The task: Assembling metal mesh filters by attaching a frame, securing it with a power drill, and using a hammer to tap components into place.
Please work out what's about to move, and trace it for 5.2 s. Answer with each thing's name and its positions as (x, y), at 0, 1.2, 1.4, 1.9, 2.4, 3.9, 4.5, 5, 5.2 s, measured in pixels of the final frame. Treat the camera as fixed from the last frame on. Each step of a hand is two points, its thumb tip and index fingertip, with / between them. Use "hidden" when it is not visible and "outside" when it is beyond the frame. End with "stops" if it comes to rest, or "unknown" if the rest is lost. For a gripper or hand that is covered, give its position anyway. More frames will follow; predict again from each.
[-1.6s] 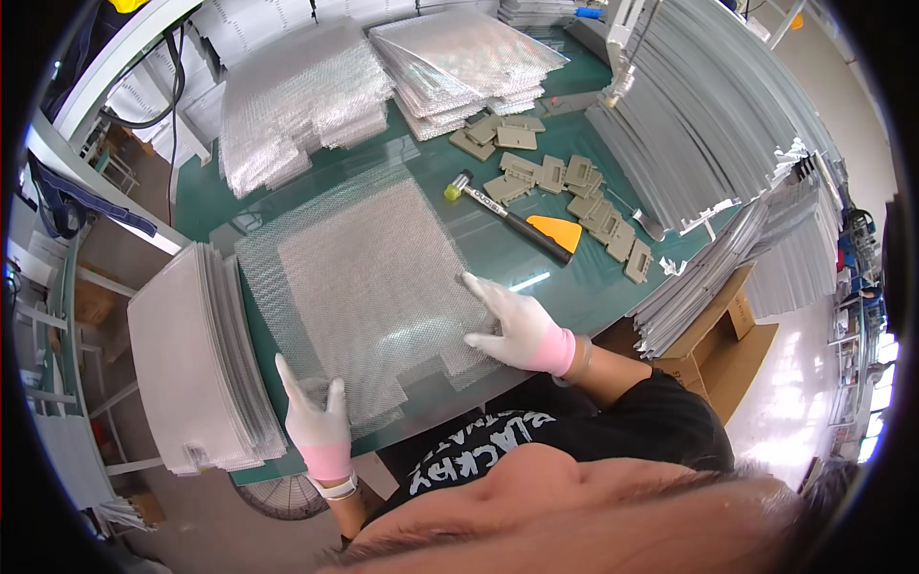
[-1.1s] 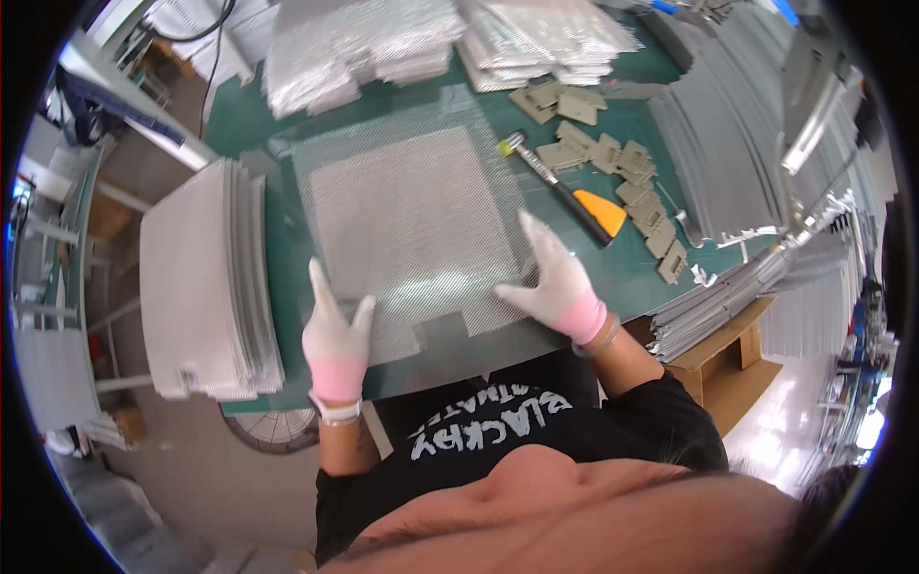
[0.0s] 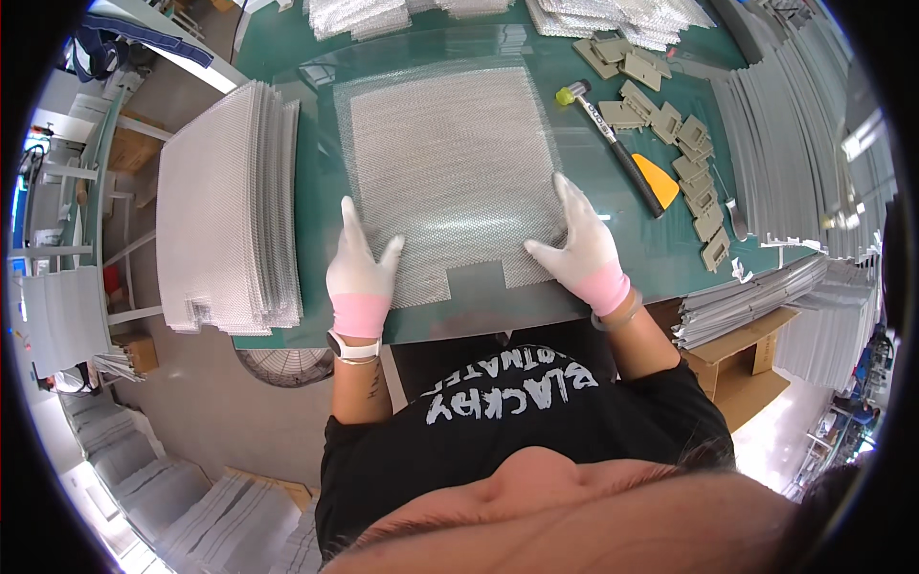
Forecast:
notched metal mesh sheet: (449, 179) (455, 179) (456, 181) (458, 181) (457, 181) (475, 187) stops
left hand: (402, 240)/(345, 199) (401, 238)/(351, 195) (401, 238)/(351, 194) (402, 234)/(355, 192) (401, 236)/(379, 203) (408, 244)/(401, 207) (416, 249)/(402, 209) (428, 248)/(399, 197) (459, 270)/(446, 216)
right hand: (533, 243)/(562, 177) (530, 246)/(557, 181) (530, 245)/(557, 182) (532, 244)/(556, 181) (532, 243)/(556, 180) (468, 112)/(477, 67) (564, 21)/outside outside (740, 63)/(752, 41)

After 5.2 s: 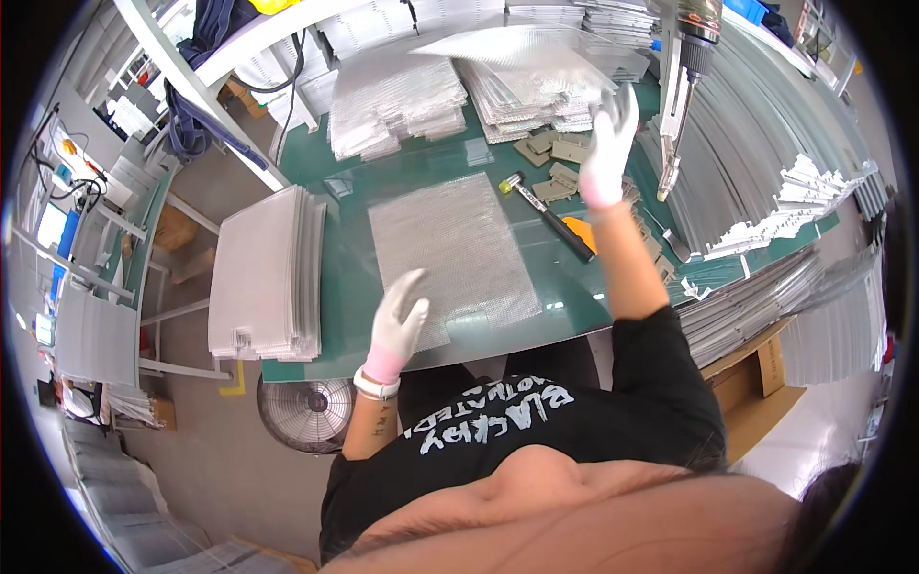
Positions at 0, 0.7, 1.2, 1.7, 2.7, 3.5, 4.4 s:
shiny metal mesh sheet: (517, 55) (436, 248) (445, 256) (448, 258) (451, 287) (462, 289) (462, 289)
beige plastic latch: (564, 175) (564, 175) (564, 175) (564, 175) (523, 307) (497, 368) (489, 370)
left hand: (430, 308)/(420, 271) (417, 297)/(370, 261) (421, 302)/(393, 272) (419, 300)/(391, 269) (453, 363)/(470, 362) (472, 383)/(467, 361) (480, 370)/(488, 367)
right hand: (599, 113)/(623, 90) (526, 278)/(545, 215) (514, 286)/(523, 244) (512, 282)/(517, 251) (536, 310)/(537, 293) (509, 364)/(496, 366) (516, 349)/(510, 352)

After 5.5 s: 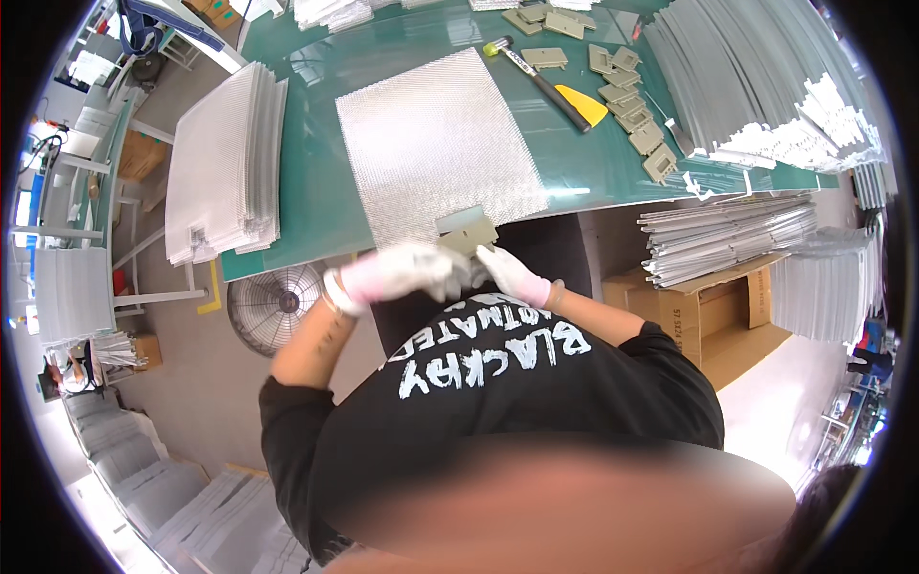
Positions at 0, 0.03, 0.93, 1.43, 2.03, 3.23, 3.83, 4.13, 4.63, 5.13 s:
shiny metal mesh sheet: (435, 148) (435, 148) (453, 187) (454, 164) (438, 126) (438, 126) (438, 126) (427, 154) (392, 82) (393, 82)
beige plastic latch: (468, 238) (478, 232) (527, 257) (507, 230) (453, 189) (453, 189) (453, 189) (423, 235) (394, 138) (399, 138)
bendable aluminum frame strip: hidden hidden hidden hidden hidden (592, 286) (554, 259) (541, 261) (528, 249) (533, 258)
left hand: (451, 269)/(466, 273) (455, 245)/(465, 237) unknown
right hand: (475, 248)/(460, 264) (474, 245)/(459, 262) (528, 238)/(521, 235) (493, 242)/(486, 249) (647, 262)/(644, 262) (791, 238)/(784, 232) (534, 88)/(529, 91) (523, 201)/(523, 160) (507, 172)/(501, 138) (510, 183)/(506, 149)

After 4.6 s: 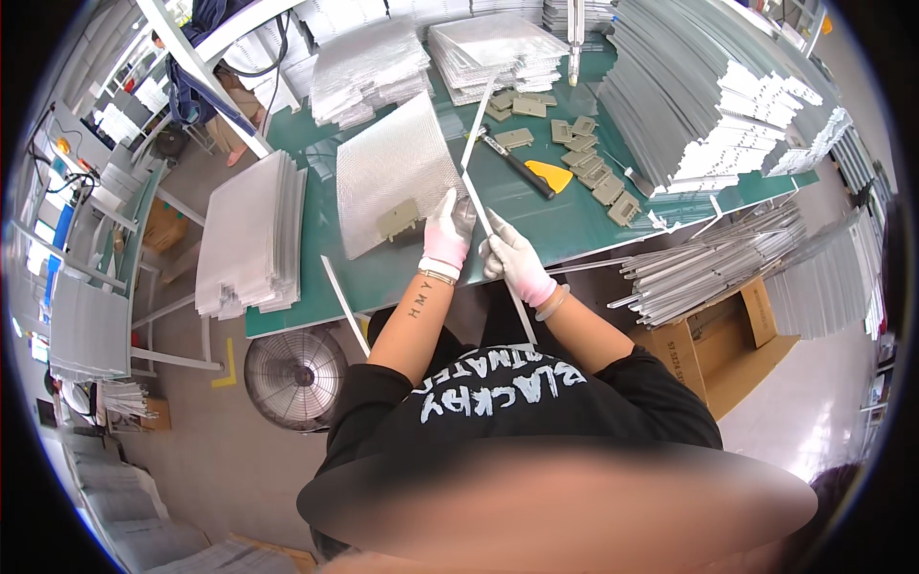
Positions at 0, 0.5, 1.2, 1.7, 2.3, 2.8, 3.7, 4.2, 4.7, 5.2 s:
shiny metal mesh sheet: (395, 172) (396, 172) (417, 183) (410, 165) (388, 54) (384, 28) (421, 132) (428, 185) (433, 202) (468, 305)
beige plastic latch: (398, 218) (403, 219) (433, 230) (436, 229) (417, 181) (409, 152) (429, 214) (439, 243) (437, 236) (435, 227)
bendable aluminum frame strip: (517, 304) (522, 312) (539, 277) (542, 287) (538, 238) (515, 198) (518, 197) (519, 206) (511, 167) (536, 232)
left hand: (448, 193)/(454, 188) (452, 194)/(454, 189) (404, 254)/(407, 242) (363, 254)/(355, 242) (297, 220)/(288, 197) (329, 175)/(323, 169) (327, 192)/(318, 172) (357, 234)/(352, 223) (322, 220)/(329, 214) (391, 330)/(441, 286)
right hand: (491, 238)/(485, 212) (495, 248)/(490, 221) (484, 198)/(485, 201) (501, 196)/(500, 193) (524, 136)/(529, 141) (504, 125)/(504, 114) (525, 121)/(525, 111) (505, 179)/(503, 164) (527, 124)/(523, 120) (609, 288)/(590, 282)

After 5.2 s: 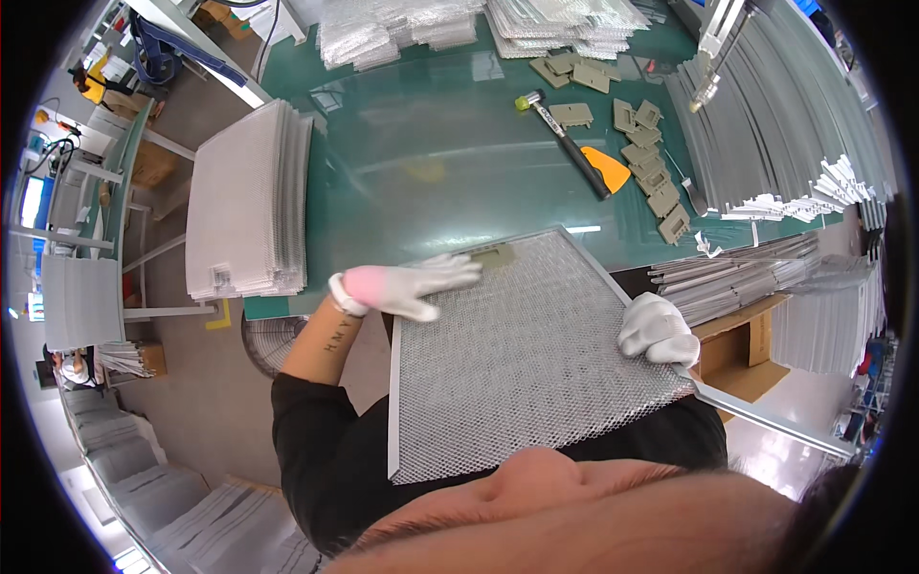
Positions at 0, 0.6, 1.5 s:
shiny metal mesh sheet: (517, 352) (471, 303) (511, 354)
bendable aluminum frame strip: (603, 276) (639, 240) (597, 270)
left hand: (420, 351)/(475, 294) (355, 394)/(403, 302) (429, 313)/(444, 280)
right hand: (666, 373)/(649, 357) (662, 220)/(645, 208) (648, 372)/(638, 345)

